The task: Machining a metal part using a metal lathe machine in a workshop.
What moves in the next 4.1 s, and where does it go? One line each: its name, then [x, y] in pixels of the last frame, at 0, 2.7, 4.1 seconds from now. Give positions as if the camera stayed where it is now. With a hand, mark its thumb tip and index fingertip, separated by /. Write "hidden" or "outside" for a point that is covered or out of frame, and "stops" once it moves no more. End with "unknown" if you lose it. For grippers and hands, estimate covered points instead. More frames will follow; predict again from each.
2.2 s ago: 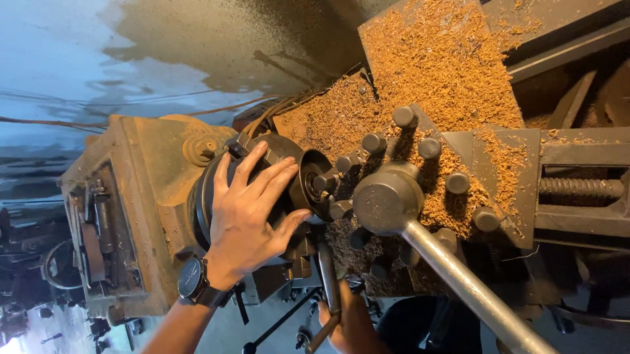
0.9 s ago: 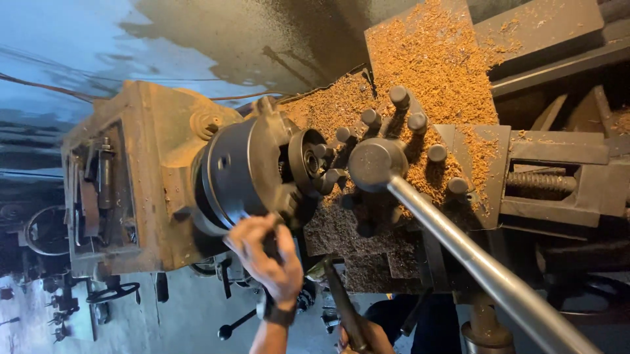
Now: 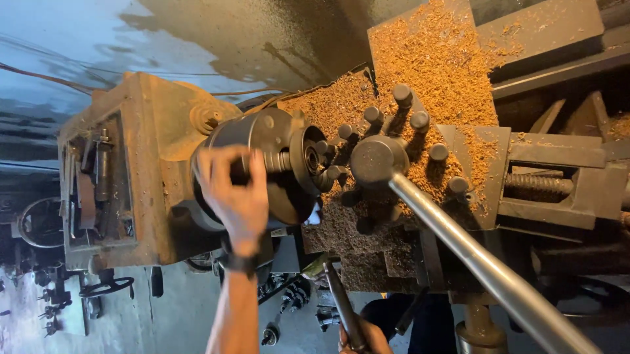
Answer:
steel T-handle chuck key: [343, 303] [355, 311] [328, 257]
left hand: [257, 156]/[249, 156] [277, 99]/[278, 95] [306, 191]/[244, 167]
right hand: [338, 351]/[344, 338] [363, 334]/[355, 338] [309, 282]/[320, 263]

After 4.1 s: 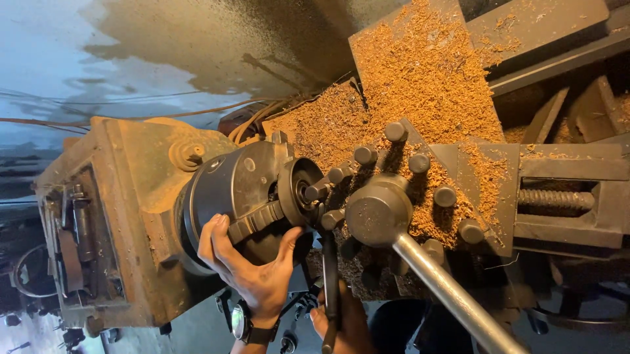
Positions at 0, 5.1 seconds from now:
steel T-handle chuck key: [331, 283] [367, 312]
left hand: [297, 228]/[222, 217] [276, 270]/[270, 264]
right hand: [313, 314]/[323, 291] [362, 346]/[368, 335]

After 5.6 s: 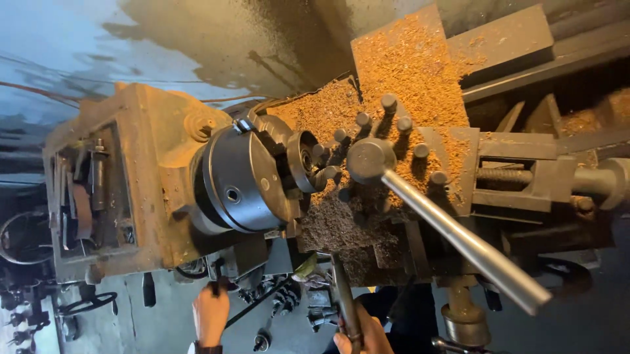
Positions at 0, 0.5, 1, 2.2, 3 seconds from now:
round steel lathe chuck: [246, 180] [246, 180] [246, 180] [246, 180] [269, 163]
steel T-handle chuck key: [345, 298] [346, 292] [346, 291] [346, 285] [364, 294]
left hand: [225, 280]/[222, 286] [222, 264]/[229, 283] [230, 274]/[220, 270] [311, 265]/[305, 251] [262, 207]/[233, 189]
right hand: [338, 335]/[342, 317] [340, 330]/[343, 309] [341, 328]/[343, 311] [340, 322]/[340, 299] [367, 331]/[371, 292]

